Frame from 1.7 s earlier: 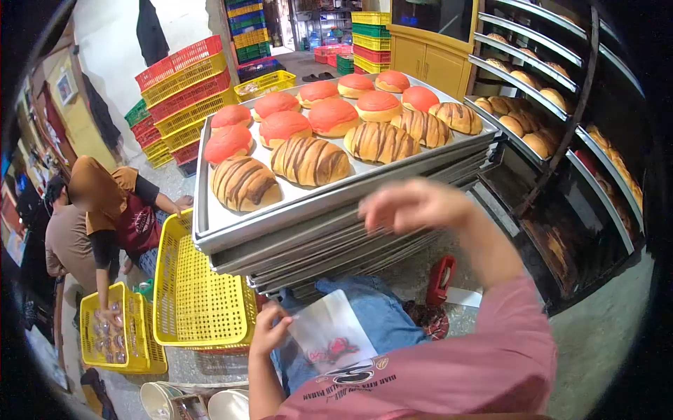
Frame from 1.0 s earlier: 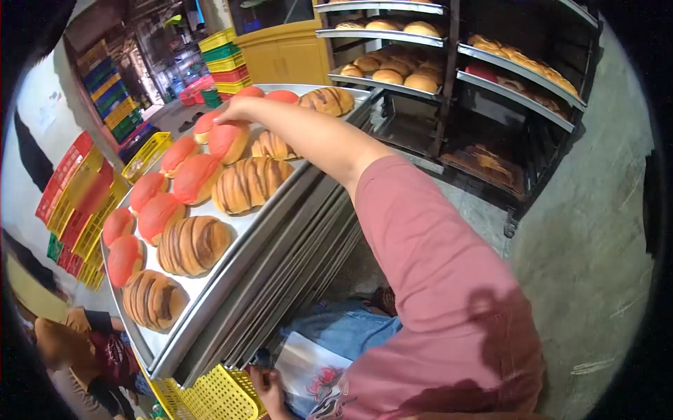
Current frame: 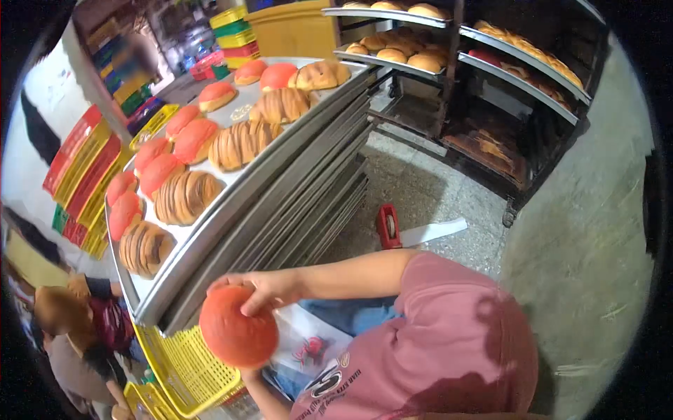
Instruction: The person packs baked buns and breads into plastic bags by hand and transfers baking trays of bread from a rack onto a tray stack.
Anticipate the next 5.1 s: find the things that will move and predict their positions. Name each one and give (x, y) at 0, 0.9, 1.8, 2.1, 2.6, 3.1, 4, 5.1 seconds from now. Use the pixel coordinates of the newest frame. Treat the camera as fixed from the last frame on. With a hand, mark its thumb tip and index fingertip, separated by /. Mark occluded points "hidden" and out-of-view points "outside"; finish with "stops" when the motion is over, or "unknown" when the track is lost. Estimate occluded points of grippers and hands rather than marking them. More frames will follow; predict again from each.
round red-topped bun: (239, 327) (281, 346) (124, 348) stops
round red-topped bun: (196, 140) (196, 140) (196, 140) (196, 140) (196, 140) (196, 140) (205, 127) (233, 340)
clear printed plastic bag: (307, 341) (288, 355) (181, 370) stops
clear printed plastic bag: hidden hidden (286, 356) (294, 348) (290, 349) (279, 339) (277, 333) (279, 362)
left hand: (260, 346)/(249, 338) (249, 376)/(244, 370) (245, 364)/(233, 360) (255, 340)/(251, 339) (255, 335)/(251, 333) (250, 336)/(249, 339) (255, 330)/(252, 331) (255, 369)/(253, 368)
right hand: (248, 320)/(209, 292) (251, 357)/(232, 347) (202, 373)/(200, 366) (276, 324)/(272, 320) (270, 322)/(265, 318) (176, 167)/(177, 174) (186, 117)/(194, 119) (247, 339)/(213, 315)

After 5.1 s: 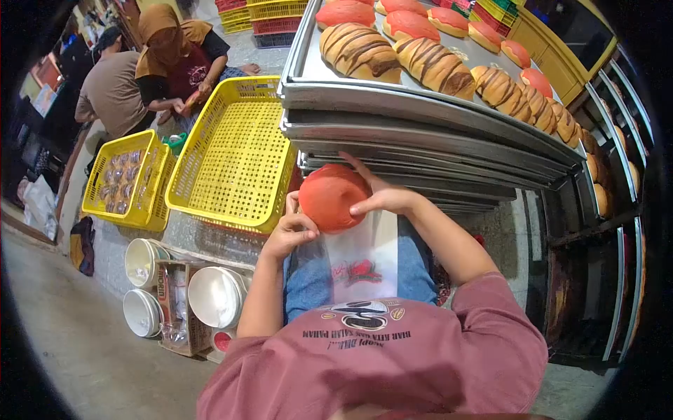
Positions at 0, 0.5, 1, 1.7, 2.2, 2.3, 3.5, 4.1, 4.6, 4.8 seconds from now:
round red-topped bun: (333, 197) (351, 225) (313, 276) (231, 149) (281, 107) stops
round red-topped bun: (410, 27) (410, 27) (410, 27) (410, 27) (410, 27) (410, 27) (412, 31) outside (332, 177) (326, 181)
clear printed plastic bag: (355, 257) (349, 255) (316, 277) (236, 151) (281, 107) stops
clear printed plastic bag: hidden hidden hidden (348, 258) (365, 258) (367, 256) (358, 241) (360, 246) (363, 256) (356, 257)
left hand: (317, 238)/(313, 234) (327, 238)/(322, 235) (300, 268)/(300, 257) (232, 220)/(232, 219) (343, 216)/(338, 212) (344, 216)/(341, 212) (338, 209)/(338, 208) (337, 217)/(333, 215) (330, 235)/(333, 219) (312, 232)/(309, 231)
right hand: (352, 211)/(340, 161) (352, 231)/(330, 212) (314, 272)/(300, 255) (231, 153)/(240, 145) (363, 219)/(369, 213) (362, 218)/(367, 212) (413, 5)/(421, 22) outside (357, 194)/(342, 136) (348, 199)/(332, 147)

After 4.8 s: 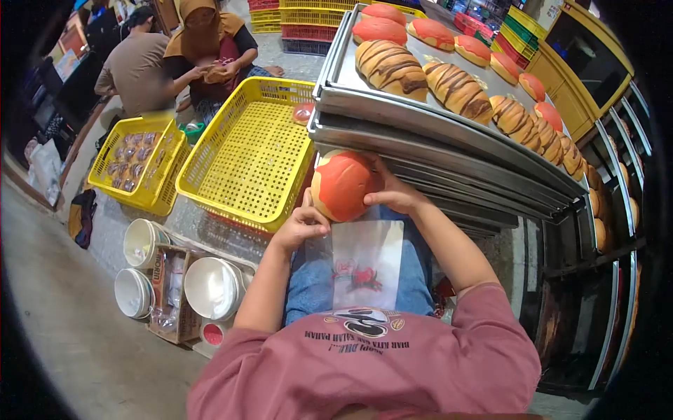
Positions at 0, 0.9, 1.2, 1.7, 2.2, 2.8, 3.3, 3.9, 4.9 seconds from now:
round red-topped bun: (343, 186) (332, 244) (291, 266) (268, 189) (285, 129) stops
round red-topped bun: (380, 31) (380, 31) (380, 31) (380, 31) (380, 31) (380, 31) (380, 31) (365, 15) (353, 206)
clear printed plastic bag: (363, 262) (335, 256) (295, 267) (269, 197) (281, 134) stops
clear printed plastic bag: hidden hidden hidden (351, 256) (363, 255) (377, 255) (364, 251) (360, 248) (365, 267)
left hand: (326, 231)/(322, 230) (318, 251)/(315, 243) (274, 254)/(274, 238) (192, 205)/(192, 202) (348, 223)/(346, 216) (361, 227)/(354, 233) (347, 215)/(343, 215) (345, 217)/(342, 214) (331, 236)/(328, 235)
right hand: (366, 203)/(356, 154) (344, 251)/(327, 217) (308, 273)/(285, 241) (263, 149)/(262, 162) (357, 222)/(359, 207) (397, 247)/(399, 240) (431, 4)/(426, 23) (353, 4)/outside (372, 204)/(364, 170)

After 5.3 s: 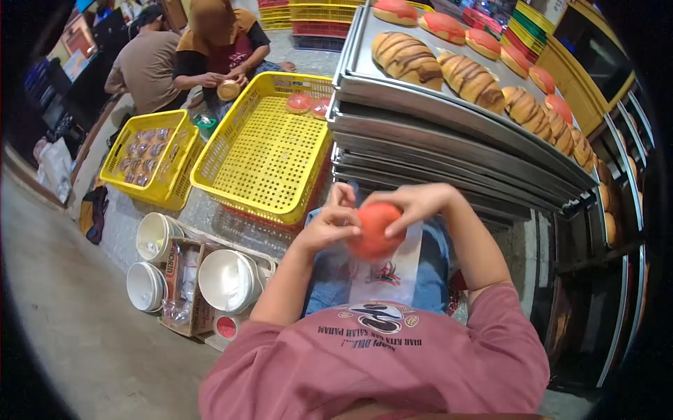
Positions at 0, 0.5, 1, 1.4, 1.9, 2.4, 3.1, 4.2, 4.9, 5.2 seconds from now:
round red-topped bun: (374, 231) (303, 279) (280, 248) (264, 129) (220, 78) stops
round red-topped bun: (557, 108) (557, 108) (557, 108) (557, 108) (557, 108) (557, 108) (557, 108) (567, 65) (370, 209) (373, 240)
clear printed plastic bag: (373, 252) (311, 277) (287, 246) (270, 135) (221, 81) stops
clear printed plastic bag: hidden hidden (360, 248) (360, 248) (390, 251) (404, 254) (387, 244) (390, 245) (365, 249) (372, 253)
left hand: (361, 237)/(357, 233) (330, 257)/(331, 241) (257, 219)/(254, 204) (274, 203)/(271, 199) (374, 215)/(372, 210) (408, 221)/(403, 217) (379, 201)/(376, 198) (383, 201)/(377, 200) (346, 228)/(344, 224) (357, 239)/(356, 234)
right hand: (387, 238)/(365, 211) (349, 285)/(329, 265) (272, 227)/(274, 231) (278, 127)/(277, 129) (398, 219)/(397, 210) (415, 225)/(412, 216) (577, 90)/(576, 93) (584, 69)/(576, 60) (374, 211)/(361, 182) (376, 247)/(355, 226)

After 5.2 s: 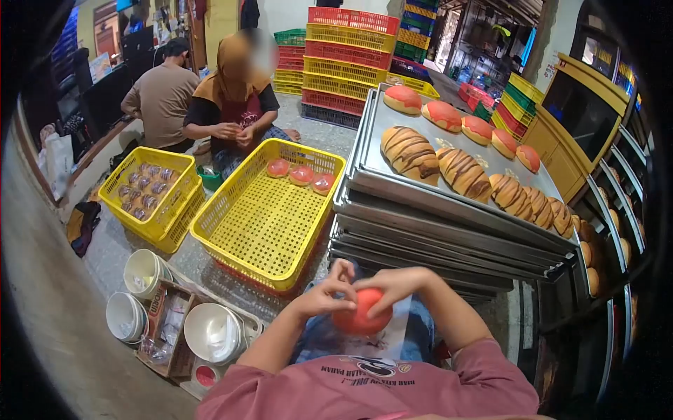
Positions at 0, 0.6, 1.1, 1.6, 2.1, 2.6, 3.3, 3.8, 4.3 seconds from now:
round red-topped bun: (362, 312) (303, 315) (278, 194) stops
round red-topped bun: (403, 100) (403, 100) (403, 100) (403, 100) (403, 100) (403, 100) (398, 98) (419, 90) (440, 89)
clear printed plastic bag: (360, 323) (304, 310) (276, 198) stops
clear printed plastic bag: hidden (367, 327) (367, 327) (381, 324) (388, 322) (381, 313) (365, 291) (363, 287) (369, 297)
left hand: (354, 311)/(353, 307) (278, 279)/(278, 274) (275, 271)/(275, 267) (371, 290)/(374, 284) (375, 294)/(379, 289) (365, 293)/(357, 292) (370, 281)/(365, 277) (367, 279)/(363, 275) (374, 284)/(368, 280)
right hand: (371, 318)/(352, 300) (302, 311)/(280, 296) (311, 251)/(305, 240) (391, 298)/(391, 289) (394, 296)/(394, 291) (420, 318)/(416, 312) (407, 115)/(387, 106) (421, 88)/(414, 78) (419, 93)/(418, 102)

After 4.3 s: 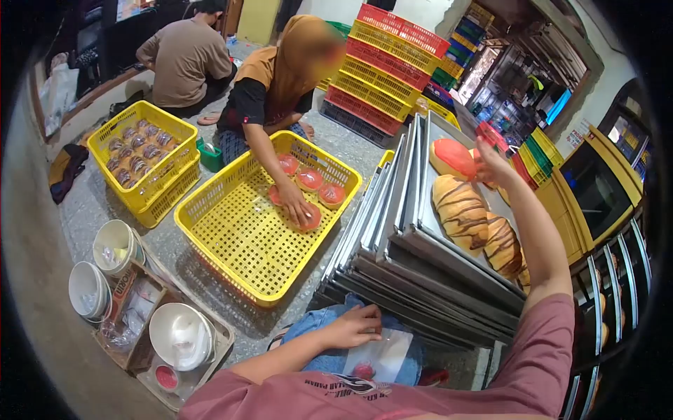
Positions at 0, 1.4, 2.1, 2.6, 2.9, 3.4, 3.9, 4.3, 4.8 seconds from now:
round red-topped bun: (491, 139) (376, 324) (374, 311) (374, 323) (369, 310) (377, 341) (376, 376) (378, 373) (318, 397)
clear printed plastic bag: (376, 357) (383, 393) (383, 391) (383, 390) (384, 382) (389, 382) (386, 390) (399, 390) (339, 406)
left hand: (380, 340)/(375, 334) (351, 353)/(349, 349) (352, 358)/(351, 353) (353, 355)/(352, 351) (348, 355)/(347, 351) (358, 360)/(356, 355) (361, 381)/(359, 376) (375, 382)/(372, 372) (354, 377)/(356, 364)
right hand: (478, 140)/(470, 148) (393, 347)/(396, 301) (393, 335)/(400, 288) (389, 336)/(389, 297) (396, 325)/(395, 284) (384, 346)/(370, 321) (387, 389)/(368, 368) (406, 378)/(393, 352) (351, 390)/(335, 382)

